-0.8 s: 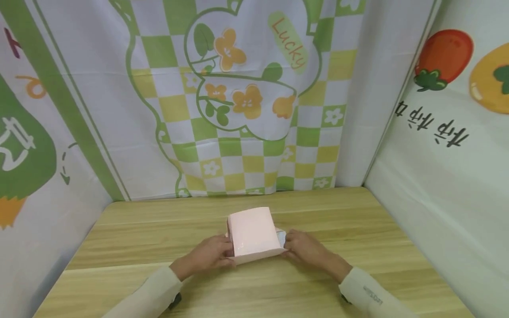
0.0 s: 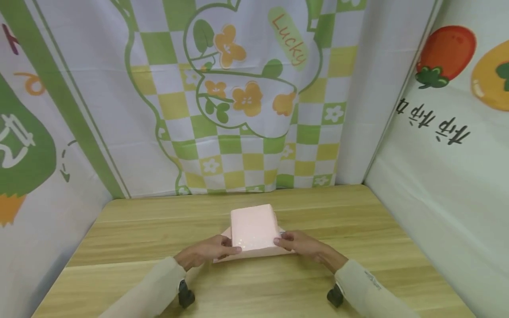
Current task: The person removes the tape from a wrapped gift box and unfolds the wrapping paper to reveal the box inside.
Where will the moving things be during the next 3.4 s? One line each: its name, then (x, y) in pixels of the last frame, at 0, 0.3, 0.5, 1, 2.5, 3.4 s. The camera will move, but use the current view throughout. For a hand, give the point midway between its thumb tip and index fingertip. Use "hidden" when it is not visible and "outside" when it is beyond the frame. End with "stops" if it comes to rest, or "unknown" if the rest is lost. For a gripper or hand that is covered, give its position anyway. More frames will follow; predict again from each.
pink wrapping paper with white underside: (254, 233) (254, 231) (255, 227) (254, 256) (253, 263) hidden
left hand: (241, 249) (242, 238) (238, 237) (227, 248) (237, 240) unknown

